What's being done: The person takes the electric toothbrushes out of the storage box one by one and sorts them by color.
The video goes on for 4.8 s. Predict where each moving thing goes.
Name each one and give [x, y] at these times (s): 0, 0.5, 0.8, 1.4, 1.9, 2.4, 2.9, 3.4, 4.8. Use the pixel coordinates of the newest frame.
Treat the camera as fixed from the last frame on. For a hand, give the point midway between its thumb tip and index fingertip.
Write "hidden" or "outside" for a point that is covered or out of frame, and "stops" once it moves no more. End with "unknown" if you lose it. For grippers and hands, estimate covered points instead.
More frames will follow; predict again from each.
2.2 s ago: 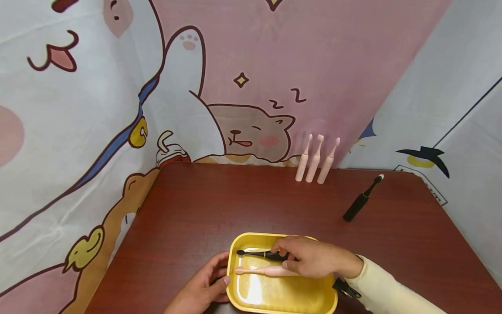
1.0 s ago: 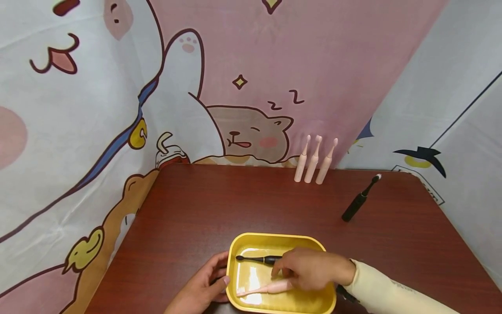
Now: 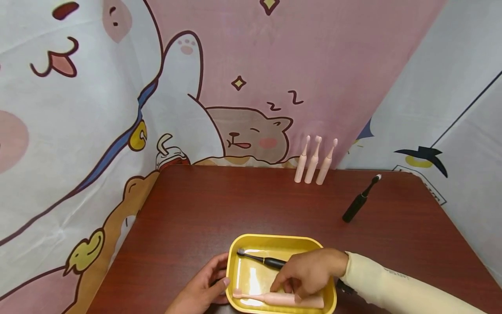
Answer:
pink electric toothbrush: [280, 299] [281, 299] [280, 298] [282, 292] [280, 280] [276, 254] [274, 206] [282, 180] [290, 166]
right hand: [289, 299] [289, 305] [289, 303] [291, 295] [288, 284] [283, 257] [280, 211] [287, 186] [296, 171]

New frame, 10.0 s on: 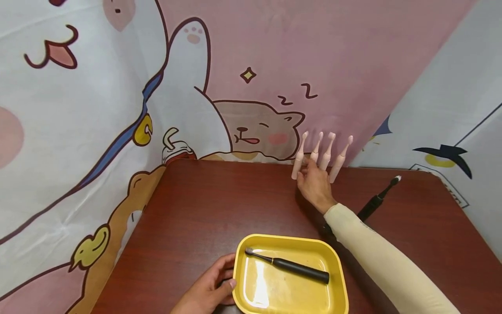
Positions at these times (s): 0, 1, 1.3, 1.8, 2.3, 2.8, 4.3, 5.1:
right hand: [307, 166] [299, 184] [293, 195] [282, 217] [279, 234] [278, 244] [287, 259] [285, 266]

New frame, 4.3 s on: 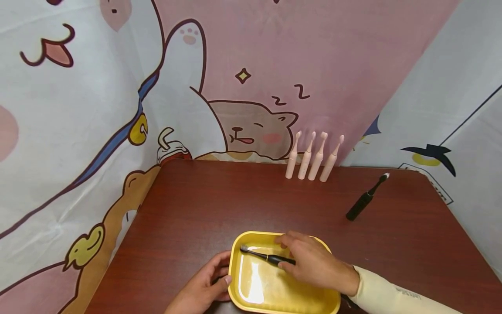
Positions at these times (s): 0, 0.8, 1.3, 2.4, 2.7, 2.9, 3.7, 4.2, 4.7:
black electric toothbrush: [281, 261] [281, 260] [281, 262] [280, 267] [281, 268] [283, 267] [285, 259] [288, 252] [293, 241]
right hand: [281, 255] [280, 262] [279, 267] [284, 271] [287, 271] [287, 270] [289, 262] [290, 254] [296, 244]

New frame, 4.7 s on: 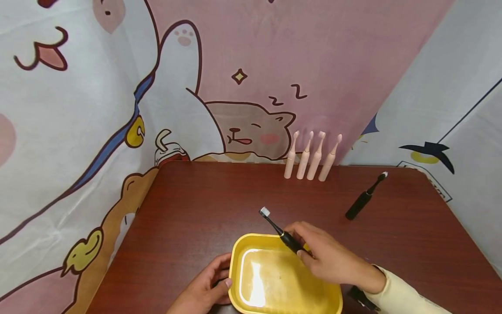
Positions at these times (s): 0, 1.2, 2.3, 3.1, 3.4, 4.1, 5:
black electric toothbrush: [292, 242] [309, 223] [339, 213] [357, 214] [362, 214] [372, 211] [372, 209]
right hand: [295, 244] [312, 225] [343, 216] [362, 218] [367, 216] [378, 213] [378, 212]

